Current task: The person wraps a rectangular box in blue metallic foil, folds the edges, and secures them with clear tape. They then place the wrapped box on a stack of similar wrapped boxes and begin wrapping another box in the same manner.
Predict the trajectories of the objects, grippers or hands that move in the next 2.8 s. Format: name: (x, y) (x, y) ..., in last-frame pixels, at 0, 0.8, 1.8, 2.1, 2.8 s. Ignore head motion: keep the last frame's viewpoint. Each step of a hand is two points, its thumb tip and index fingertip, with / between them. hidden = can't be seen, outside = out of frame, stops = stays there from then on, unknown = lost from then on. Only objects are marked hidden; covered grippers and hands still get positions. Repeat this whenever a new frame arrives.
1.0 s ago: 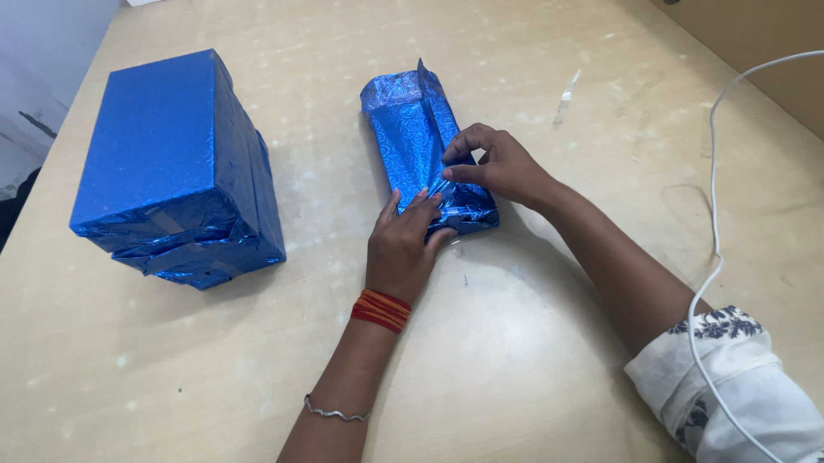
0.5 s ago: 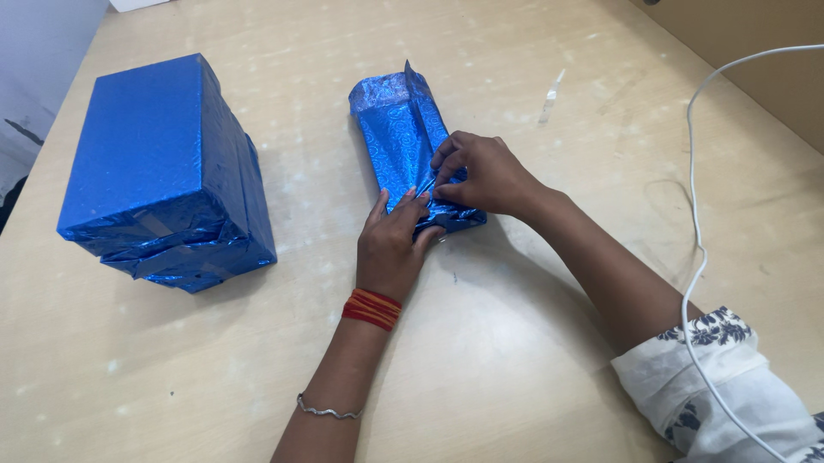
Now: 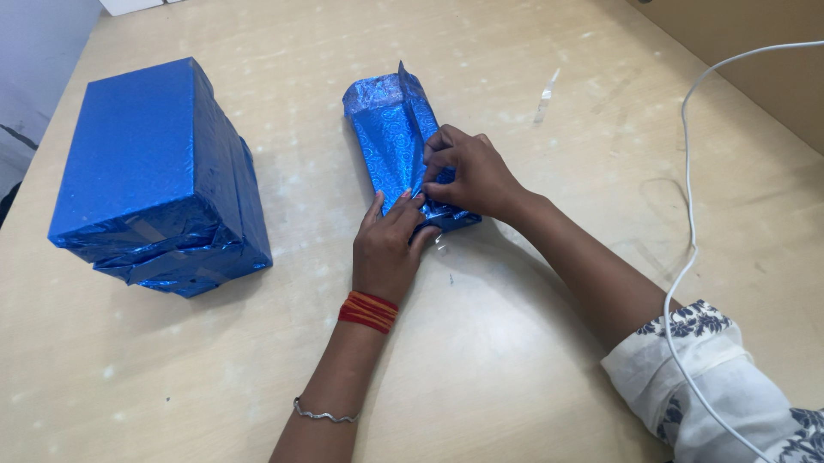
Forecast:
small box partly wrapped in blue foil: (407, 154) (404, 151) (414, 161) (425, 169) (442, 169)
left hand: (438, 229)/(423, 211) (433, 230)/(423, 197) (423, 226)/(387, 180) (409, 222)/(403, 182) (422, 216)/(381, 170)
right hand: (429, 189)/(428, 179) (447, 222)/(437, 182) (463, 206)/(450, 167) (475, 190)/(450, 194) (470, 193)/(440, 198)

